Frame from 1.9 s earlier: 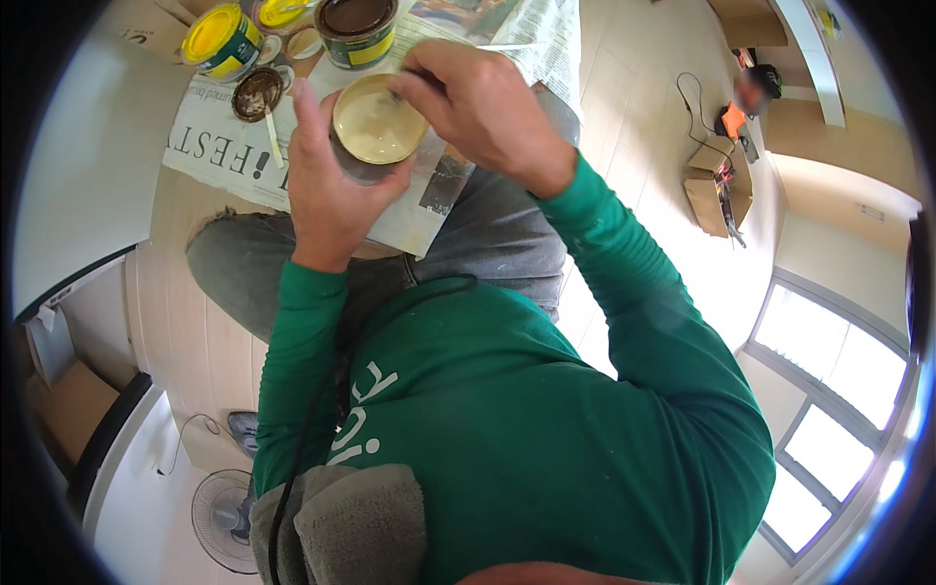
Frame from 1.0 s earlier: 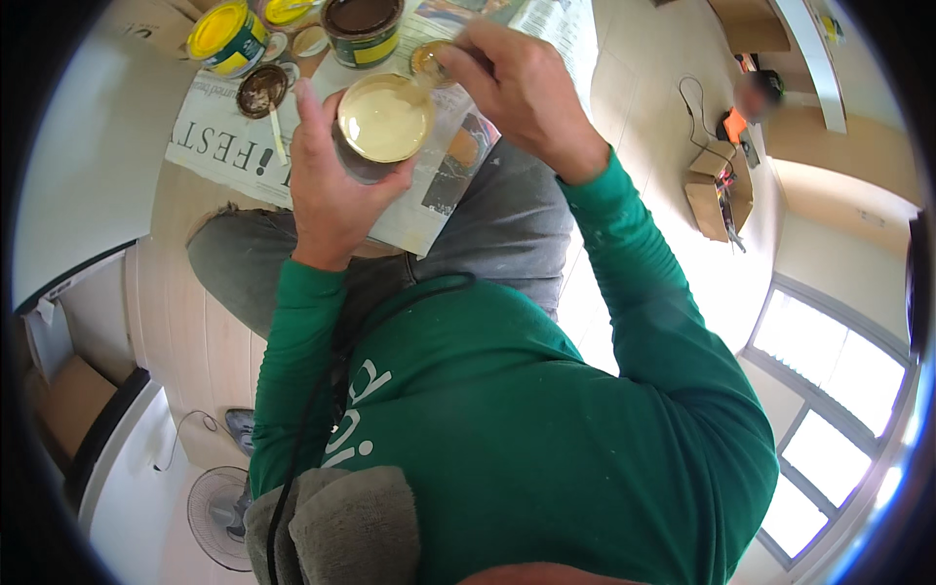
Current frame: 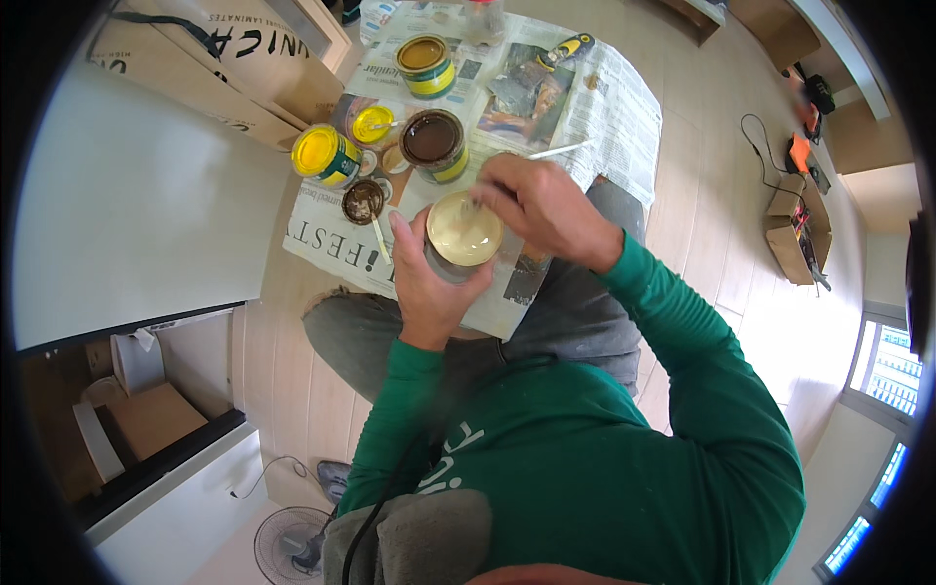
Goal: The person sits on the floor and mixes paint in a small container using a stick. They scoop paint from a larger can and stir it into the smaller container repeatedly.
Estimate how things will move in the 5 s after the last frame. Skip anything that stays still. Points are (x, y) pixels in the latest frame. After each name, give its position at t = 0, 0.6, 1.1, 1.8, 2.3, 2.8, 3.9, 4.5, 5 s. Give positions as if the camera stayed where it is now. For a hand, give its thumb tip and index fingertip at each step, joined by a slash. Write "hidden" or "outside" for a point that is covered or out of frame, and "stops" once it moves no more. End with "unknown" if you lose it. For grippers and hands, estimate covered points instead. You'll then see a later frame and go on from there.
flat metal stirring stick: (469, 211) (473, 194) (470, 200) (486, 214) (496, 210) (496, 186) (506, 188) (483, 191) (471, 208)
right hand: (485, 191)/(494, 184) (488, 183)/(498, 176) (487, 177)/(497, 168) (490, 192)/(498, 181) (494, 194)/(503, 183) (496, 181)/(509, 173) (526, 167)/(530, 166) (494, 175)/(505, 169) (481, 185)/(492, 180)

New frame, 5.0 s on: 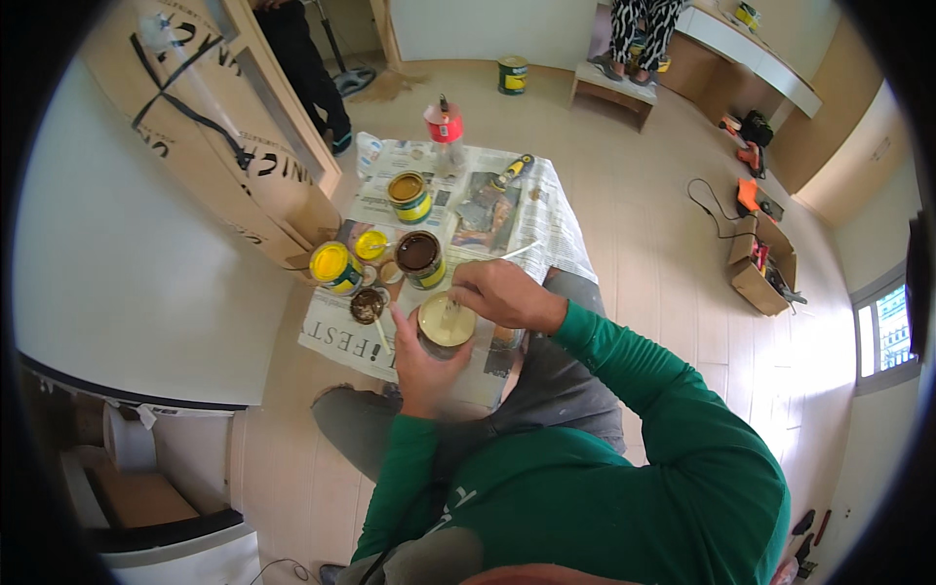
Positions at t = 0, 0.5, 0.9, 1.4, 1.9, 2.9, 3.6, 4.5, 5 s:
large green and yellow thinner can with gold top: (512, 76) (512, 76) (512, 76) (512, 76) (512, 76) (512, 76) (517, 78) outside (597, 44)
left hand: (468, 342)/(388, 302) (472, 360)/(393, 312) (467, 377)/(402, 332) (633, 287)/(627, 276) (649, 189)/(641, 186) (606, 58)/(599, 63) (595, 49)/(592, 54) (546, 27)/(535, 50) (640, 135)/(612, 144)
right hand: (456, 287)/(465, 284) (461, 276)/(471, 272) (590, 276)/(597, 287) (754, 426)/(752, 440) (755, 301)/(745, 300) (537, 77)/(536, 76) (514, 77)/(520, 81) outside outside

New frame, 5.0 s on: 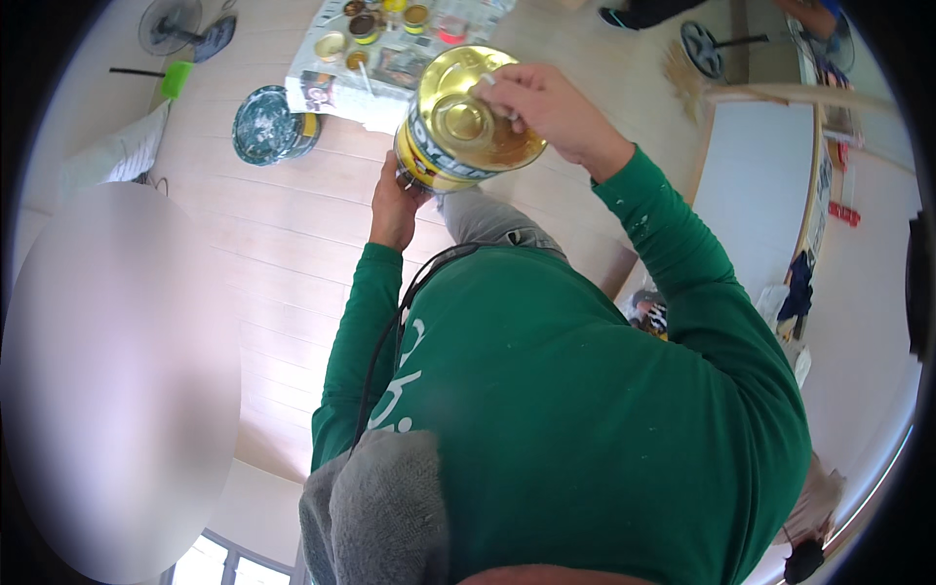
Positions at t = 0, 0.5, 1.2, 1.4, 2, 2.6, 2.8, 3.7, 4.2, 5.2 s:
large green and yellow thinner can with gold top: (462, 124) (271, 155) (252, 127) (269, 119) (292, 102) stops
left hand: (387, 153)/(415, 150) (274, 177)/(295, 166) (247, 151)/(269, 150) (252, 149)/(273, 148) (259, 135)/(284, 151) (251, 132)/(273, 155) (248, 134)/(270, 156) (244, 136)/(266, 156) stops
right hand: (477, 95)/(488, 114) (234, 211)/(245, 178) (202, 144)/(226, 122) (223, 138)/(251, 109) (267, 109)/(287, 84) (277, 93)/(298, 70) (281, 90)/(301, 69) (279, 83)/(302, 69) stops

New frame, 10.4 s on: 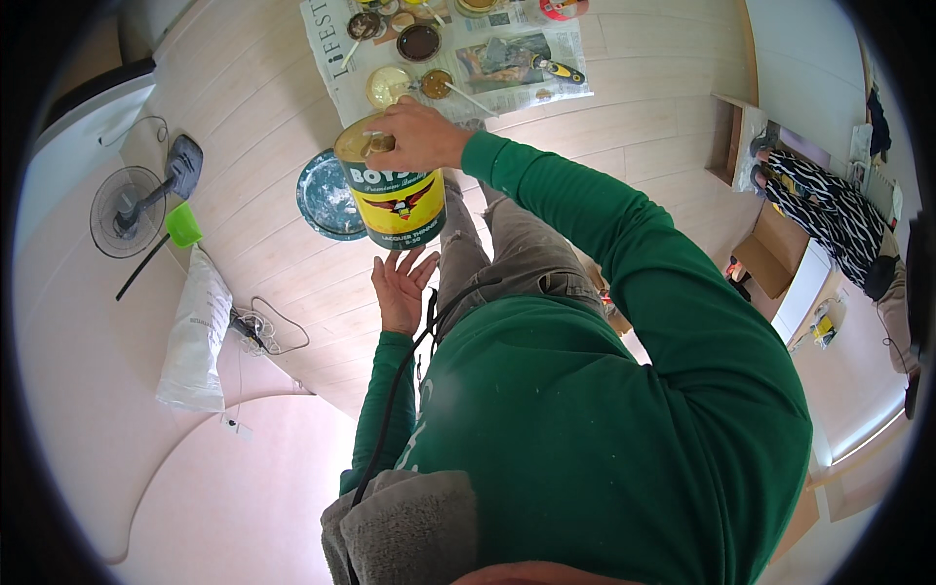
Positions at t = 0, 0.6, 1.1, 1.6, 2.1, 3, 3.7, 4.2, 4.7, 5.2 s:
large green and yellow thinner can with gold top: (392, 183) (392, 186) (390, 185) (390, 185) (391, 184) (459, 196) (530, 136) (516, 120) (444, 144) (444, 144)
right hand: (370, 166)/(370, 132) (370, 167)/(369, 132) (369, 168)/(368, 133) (369, 167)/(367, 134) (371, 168)/(370, 133) (456, 252)/(455, 207) (519, 147)/(523, 137) (510, 125)/(517, 119) (526, 138)/(538, 133) (416, 71)/(432, 67)

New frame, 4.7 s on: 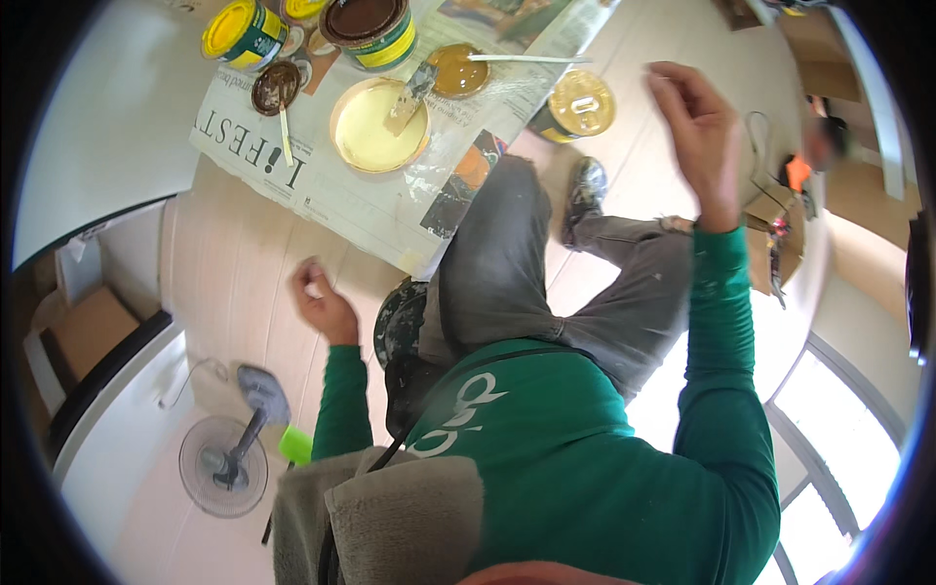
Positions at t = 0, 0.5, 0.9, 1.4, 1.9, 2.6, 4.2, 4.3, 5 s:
flat metal stirring stick: (412, 94) (410, 92) (427, 94) (422, 93) (426, 90) (386, 97) (428, 90) (432, 88) (406, 83)
left hand: (329, 268)/(317, 257) (420, 159)/(293, 93) stops
right hand: (638, 79)/(639, 67) (404, 82)/(424, 69) (423, 81)/(438, 69) (424, 77)/(441, 64) (427, 70)/(446, 60) (396, 81)/(416, 76) (423, 72)/(438, 60) (432, 76)/(447, 64) (406, 70)/(422, 61)

